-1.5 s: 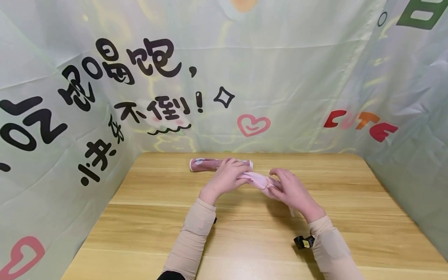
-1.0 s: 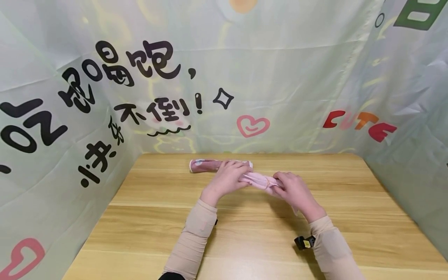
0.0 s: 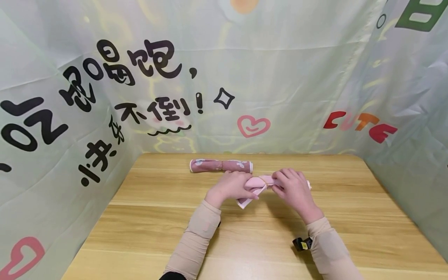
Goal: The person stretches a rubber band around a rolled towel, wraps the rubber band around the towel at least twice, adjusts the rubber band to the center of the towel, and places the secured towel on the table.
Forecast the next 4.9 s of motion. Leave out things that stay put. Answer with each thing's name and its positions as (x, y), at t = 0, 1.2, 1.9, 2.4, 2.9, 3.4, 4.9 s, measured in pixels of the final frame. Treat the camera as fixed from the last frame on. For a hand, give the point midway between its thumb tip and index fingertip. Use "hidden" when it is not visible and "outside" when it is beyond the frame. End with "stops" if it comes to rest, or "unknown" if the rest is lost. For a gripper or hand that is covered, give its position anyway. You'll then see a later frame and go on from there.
light pink rolled towel: (266, 182) (262, 189) (264, 195) (261, 190) (262, 188) (262, 190) (261, 184)
thin tan rubber band: (265, 183) (262, 188) (262, 193) (260, 190) (266, 189) (264, 190) (262, 184)
left hand: (258, 193) (258, 180) (257, 182) (255, 180) (262, 188) (261, 188) (256, 181)
right hand: (277, 182) (268, 184) (269, 191) (263, 192) (268, 189) (264, 193) (266, 187)

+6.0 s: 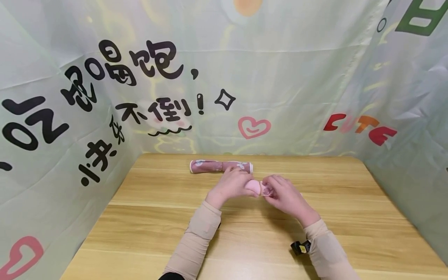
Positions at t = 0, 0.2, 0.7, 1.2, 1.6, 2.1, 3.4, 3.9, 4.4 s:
light pink rolled towel: (260, 188) (259, 189) (260, 189) (257, 189) (258, 190) (259, 190) (255, 187) (254, 187) (252, 184)
left hand: (260, 190) (259, 190) (261, 188) (260, 187) (258, 186) (258, 185) (257, 187) (255, 188) (252, 185)
right hand: (267, 191) (268, 190) (266, 190) (264, 194) (266, 195) (266, 190) (261, 194) stops

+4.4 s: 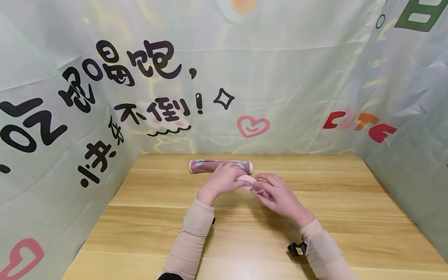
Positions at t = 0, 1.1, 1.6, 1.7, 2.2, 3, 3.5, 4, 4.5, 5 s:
light pink rolled towel: (251, 183) (257, 186) (262, 180) (263, 180) (264, 179) (258, 184) (259, 186) (261, 185) (262, 182) (262, 180)
thin tan rubber band: (253, 186) (259, 187) (265, 182) (265, 181) (265, 179) (261, 185) (261, 187) (261, 184) (263, 183) (264, 180)
left hand: (252, 184) (252, 187) (261, 180) (261, 180) (258, 175) (256, 180) stops
right hand: (258, 193) (263, 189) (271, 183) (271, 182) (272, 181) (264, 189) (267, 193) (269, 188) (273, 184) (275, 183)

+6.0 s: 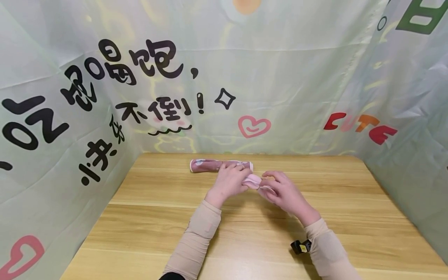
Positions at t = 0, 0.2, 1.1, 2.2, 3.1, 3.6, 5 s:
light pink rolled towel: (259, 183) (256, 184) (257, 184) (259, 175) (253, 174) (243, 173) (222, 172)
thin tan rubber band: (260, 183) (258, 184) (260, 186) (259, 174) (253, 173) (242, 173) (220, 172)
left hand: (254, 180) (253, 182) (252, 184) (249, 172) (242, 171) (228, 173) (204, 170)
right hand: (266, 190) (263, 192) (265, 192) (283, 180) (283, 182) (273, 179) (251, 175)

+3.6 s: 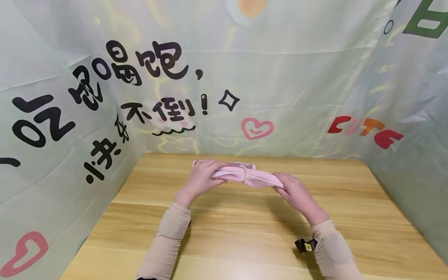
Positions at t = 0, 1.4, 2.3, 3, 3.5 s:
light pink rolled towel: (246, 175) (225, 173) (225, 182) stops
thin tan rubber band: (244, 175) (223, 173) (225, 182) stops
left hand: (231, 174) (207, 171) (205, 173) (209, 179) (209, 177)
right hand: (276, 182) (254, 177) stops

